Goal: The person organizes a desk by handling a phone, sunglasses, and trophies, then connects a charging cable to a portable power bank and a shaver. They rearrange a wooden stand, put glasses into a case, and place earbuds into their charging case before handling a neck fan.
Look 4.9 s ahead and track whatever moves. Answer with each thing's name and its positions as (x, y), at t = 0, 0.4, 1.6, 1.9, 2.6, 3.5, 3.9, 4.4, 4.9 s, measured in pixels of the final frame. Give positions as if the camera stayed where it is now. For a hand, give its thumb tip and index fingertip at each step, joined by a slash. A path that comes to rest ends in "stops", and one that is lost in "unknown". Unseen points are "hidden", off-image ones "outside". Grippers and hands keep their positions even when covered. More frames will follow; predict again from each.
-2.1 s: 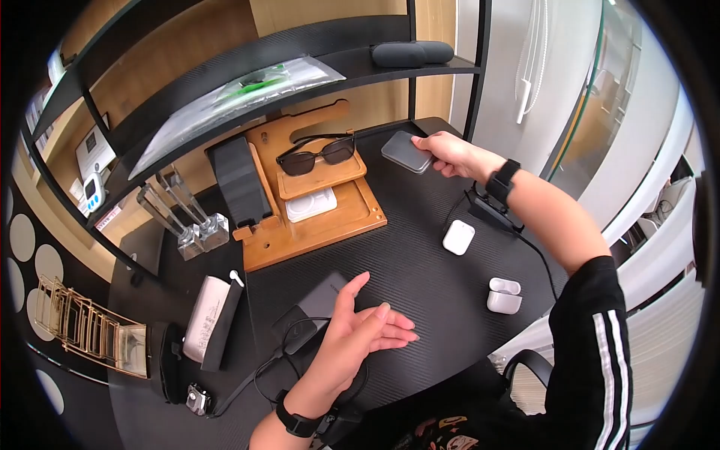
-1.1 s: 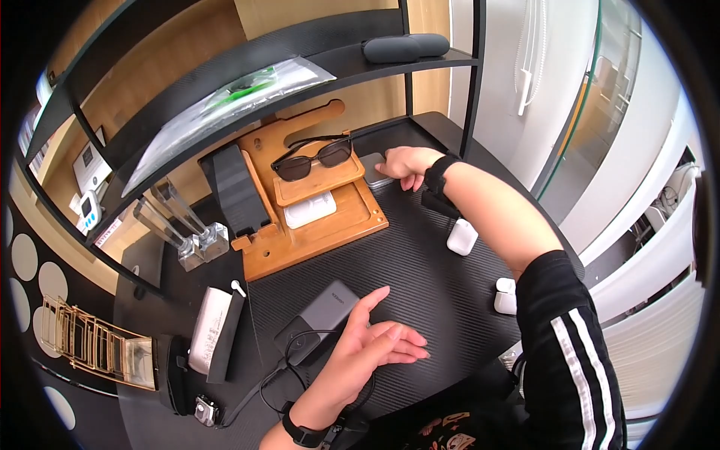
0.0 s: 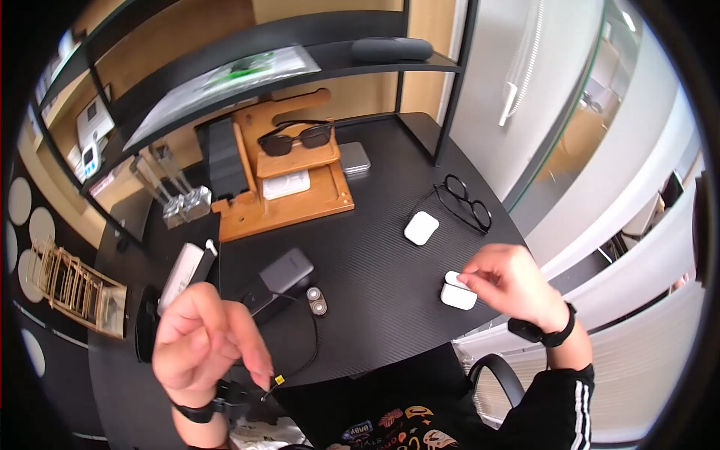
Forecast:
wide white earbud case: (458, 292) (458, 292) (458, 292) (448, 295) (253, 348) (252, 333) (254, 341) (303, 198) (287, 204)
left hand: (201, 334)/(215, 337) (226, 380)/(218, 332) (283, 377)/(285, 359) (282, 374)/(284, 356) (268, 370)/(246, 318) (251, 345)/(244, 310) (254, 353)/(242, 320) (280, 370)/(289, 365) (289, 379)/(295, 367)
right hand: (464, 280)/(471, 279) (353, 336)/(369, 316) (446, 311)/(472, 267) (437, 305)/(448, 285) (265, 363)/(245, 355) (266, 347)/(243, 327) (265, 355)/(242, 335) (300, 212)/(299, 192) (290, 213)/(289, 196)

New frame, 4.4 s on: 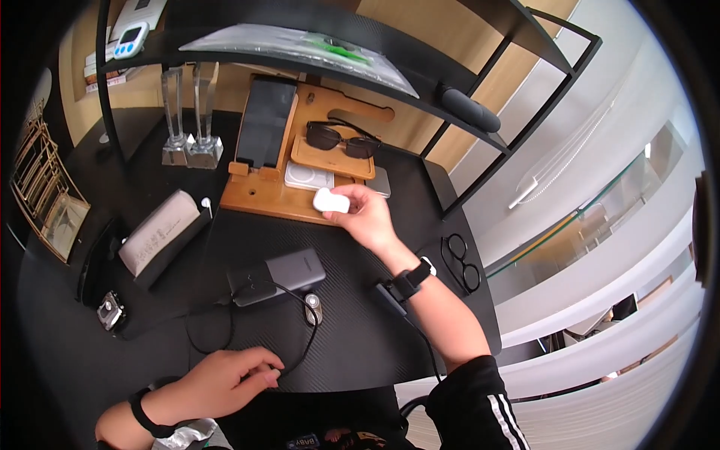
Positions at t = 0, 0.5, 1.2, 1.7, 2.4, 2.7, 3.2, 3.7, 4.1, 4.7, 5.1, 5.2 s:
wide white earbud case: (331, 201) (308, 199) (305, 195) (296, 195) stops
square white earbud case: (430, 265) (430, 265) (430, 265) (430, 265) (430, 265) (419, 274) (408, 285) (246, 329) (253, 347) (246, 367) (248, 358) (249, 354)
left hand: (269, 375)/(277, 370) (277, 385)/(282, 374) (277, 385)/(282, 373) (277, 386)/(284, 373) (275, 380)/(281, 370) (275, 385)/(283, 373) (274, 383)/(280, 375) (208, 329)/(279, 324) (222, 332)/(270, 333) (234, 390)/(265, 349) (236, 376)/(264, 343) (238, 370)/(267, 342)
right hand: (324, 215)/(329, 194) (309, 210)/(313, 192) (311, 207)/(313, 193) (310, 205)/(310, 197) (416, 284)/(432, 251) (413, 288)/(420, 259) (397, 301)/(404, 270) (253, 358)/(226, 319) (263, 373)/(221, 319) (257, 370)/(212, 328) (259, 359)/(211, 319) (260, 359)/(211, 316)

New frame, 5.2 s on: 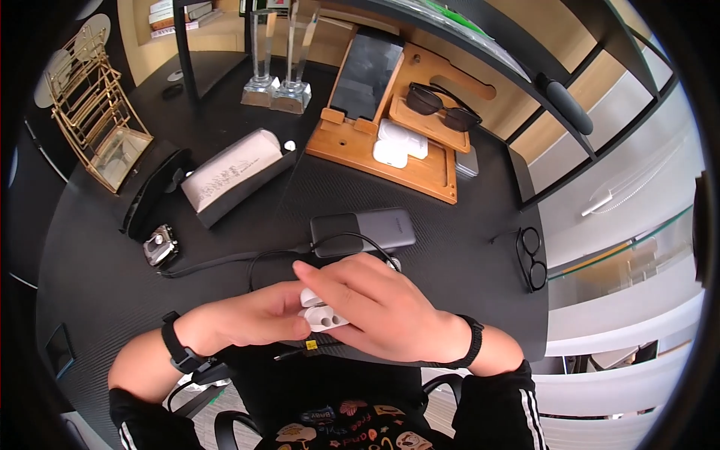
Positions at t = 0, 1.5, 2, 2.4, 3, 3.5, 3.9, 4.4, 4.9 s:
square white earbud case: (322, 313) (328, 326) (295, 306) (309, 319) (294, 290) (292, 263) (307, 278) (304, 276) (297, 265)
folding glasses case with pale lining: (237, 175) (237, 175) (225, 188) (234, 221) (244, 213) stops
white earbud: (289, 145) (289, 145) (289, 145) (289, 145) (285, 149) (328, 174) (328, 251) (331, 251) (312, 259)
left hand: (312, 329)/(343, 302) (287, 331)/(365, 325) (244, 310)/(345, 302) (287, 326)/(353, 315) (256, 280)/(341, 295) (262, 271)/(333, 252) (282, 300)/(337, 259) (297, 306)/(329, 253) (300, 291)/(320, 242)
right hand: (335, 320)/(299, 266) (291, 193)/(275, 161) (263, 179)/(263, 178) (266, 226)/(275, 214) (289, 155)/(284, 144) (332, 184)/(331, 148) (334, 256)/(329, 234) (333, 261)/(331, 241) (312, 272)/(323, 248)

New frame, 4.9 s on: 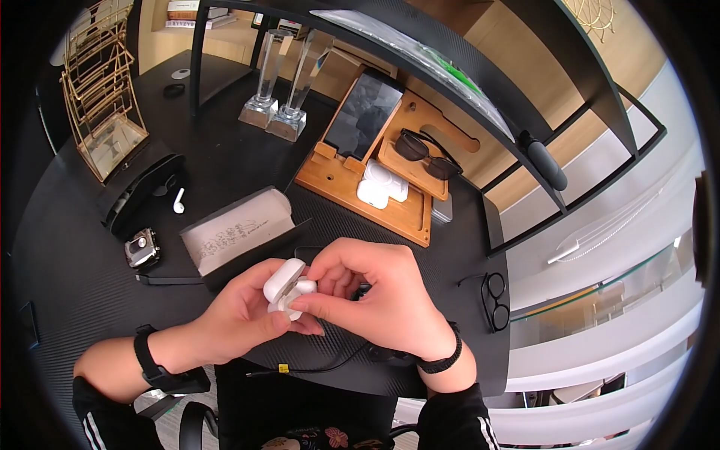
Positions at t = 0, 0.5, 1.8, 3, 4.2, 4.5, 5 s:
square white earbud case: (288, 291) (291, 295) (257, 354) (176, 268) (271, 248) (280, 259) (278, 258)
white earbud: (304, 288) (307, 286) (261, 347) (171, 268) (256, 253) (264, 264) (263, 264)
white earbud: (179, 201) (179, 201) (179, 201) (207, 184) (302, 233) (309, 235) (305, 248)
left hand: (289, 316)/(308, 272) (280, 312)/(314, 279) (222, 317)/(312, 339) (137, 206)/(228, 292) (234, 243)/(288, 231) (244, 261)/(292, 242) (246, 259)/(291, 240)
right hand: (303, 300)/(315, 279) (310, 297)/(314, 280) (266, 199)/(260, 189) (211, 192)/(216, 178) (309, 248)/(296, 220) (309, 243)/(306, 222) (299, 262)/(304, 240)

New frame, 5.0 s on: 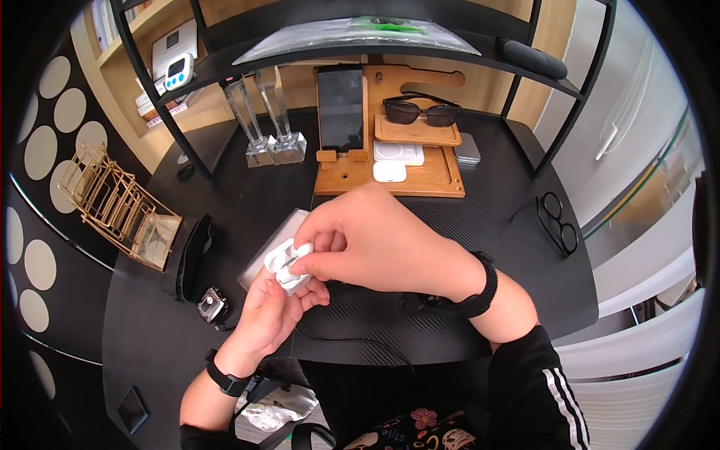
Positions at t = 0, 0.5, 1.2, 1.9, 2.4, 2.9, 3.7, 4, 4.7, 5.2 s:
square white earbud case: (288, 269) (294, 273) (385, 175) (444, 161) (436, 158) stops
white earbud: (300, 253) (302, 268) hidden hidden hidden hidden hidden hidden hidden hidden
left hand: (265, 280)/(309, 248) (259, 275)/(316, 258) (262, 275)/(326, 256) unknown
right hand: (302, 266)/(303, 246) (294, 253)/(293, 232) (391, 174)/(382, 159) (444, 155)/(445, 152) (435, 173)/(447, 152) (432, 167)/(440, 150) (449, 218)/(453, 222) (397, 304)/(444, 285) (410, 287)/(434, 273) (413, 284)/(433, 272)

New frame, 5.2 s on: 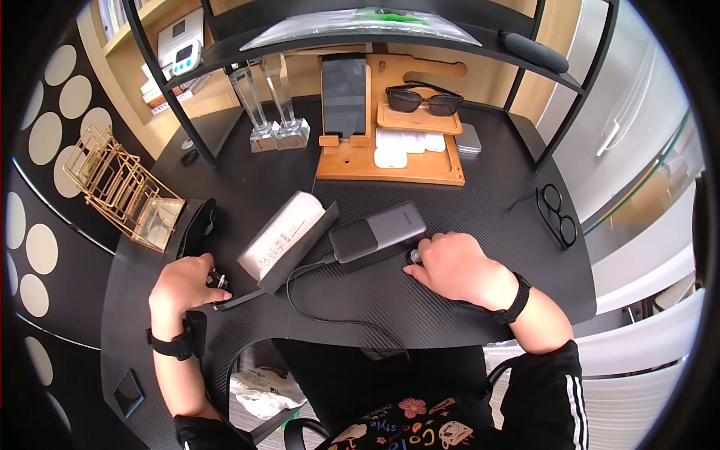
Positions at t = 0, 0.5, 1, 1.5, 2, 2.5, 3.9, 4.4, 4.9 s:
compact electric shaver body: (216, 281) (218, 259) (375, 237) (456, 207) (441, 198) (452, 208) stops
twin-foil shaver head cap: (415, 256) (416, 257) (410, 259) (431, 247) (454, 232) (480, 178) (502, 150) stops
left hand: (223, 300)/(204, 270) (226, 276)/(223, 251) (375, 216)/(374, 186) (471, 216)/(442, 160) (447, 216)/(438, 181) (452, 228)/(453, 189) (456, 228)/(447, 188) stops
right hand: (410, 268)/(431, 257) (411, 269)/(429, 259) (414, 278)/(427, 266) (429, 264)/(425, 256) (442, 215)/(439, 235) (478, 193)/(469, 186) (497, 168)/(487, 139) (497, 168)/(488, 138) (502, 160)/(490, 135)

